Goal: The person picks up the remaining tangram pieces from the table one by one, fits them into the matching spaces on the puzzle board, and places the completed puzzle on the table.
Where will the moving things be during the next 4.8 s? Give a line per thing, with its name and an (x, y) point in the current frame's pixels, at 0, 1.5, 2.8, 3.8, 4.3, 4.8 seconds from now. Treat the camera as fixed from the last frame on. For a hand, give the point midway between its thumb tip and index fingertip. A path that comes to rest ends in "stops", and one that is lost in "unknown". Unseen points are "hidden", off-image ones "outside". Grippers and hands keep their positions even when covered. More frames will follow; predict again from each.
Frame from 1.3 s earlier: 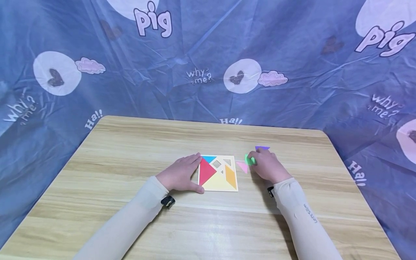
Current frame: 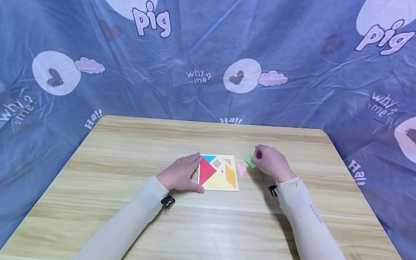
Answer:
green square tangram piece: (251, 161) (224, 159) (216, 164) stops
right hand: (261, 160) (233, 157) (224, 174) (247, 156) (247, 172) (246, 174)

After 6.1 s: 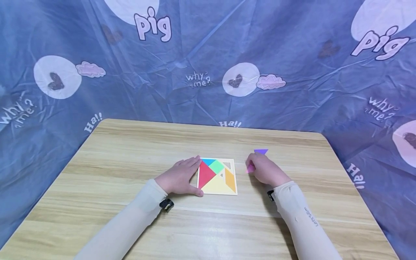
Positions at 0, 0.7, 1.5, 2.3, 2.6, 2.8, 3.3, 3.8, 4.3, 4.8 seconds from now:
small pink triangle tangram piece: (251, 168) (251, 167) (245, 169) (246, 167) (245, 169) (246, 169) (250, 172) (249, 168) (246, 161) (243, 159)
right hand: (255, 170) (254, 170) (248, 174) (252, 172) (252, 172) (252, 171) (254, 167) (254, 164) (251, 161) (249, 157)

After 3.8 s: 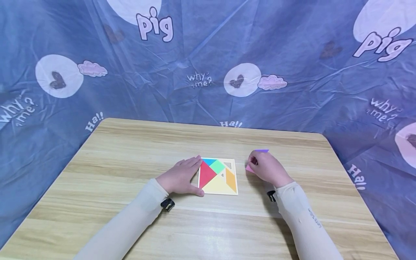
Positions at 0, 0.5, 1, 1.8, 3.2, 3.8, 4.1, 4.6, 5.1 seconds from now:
small pink triangle tangram piece: (250, 168) (246, 161) (244, 159) (222, 171) (222, 174) stops
purple triangle tangram piece: (262, 151) (262, 151) (262, 151) (262, 151) (262, 151) (262, 151) (259, 155) (259, 160) (257, 162)
right hand: (254, 164) (252, 161) (250, 158) (229, 168) (230, 174) (245, 162) (262, 155) (263, 159) (263, 163)

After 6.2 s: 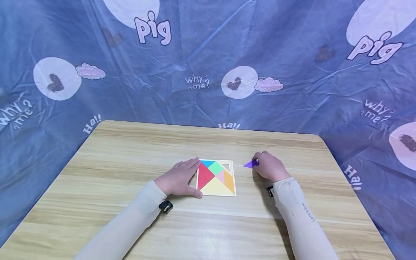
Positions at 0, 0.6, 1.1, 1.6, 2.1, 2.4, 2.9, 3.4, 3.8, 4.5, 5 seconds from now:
purple triangle tangram piece: (252, 164) (251, 165) (249, 168) (248, 170) (246, 170) (245, 170) (244, 171) (239, 160) (232, 162) (228, 165) (226, 167)
right hand: (260, 165) (258, 168) (255, 169) (256, 167) (254, 168) (253, 169) (254, 170) (249, 160) (241, 161) (236, 165) (234, 165)

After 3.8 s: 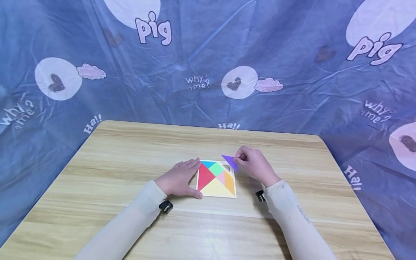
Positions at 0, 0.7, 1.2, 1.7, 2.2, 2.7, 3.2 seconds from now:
right hand: (241, 161) (236, 165) (234, 165) (234, 167) stops

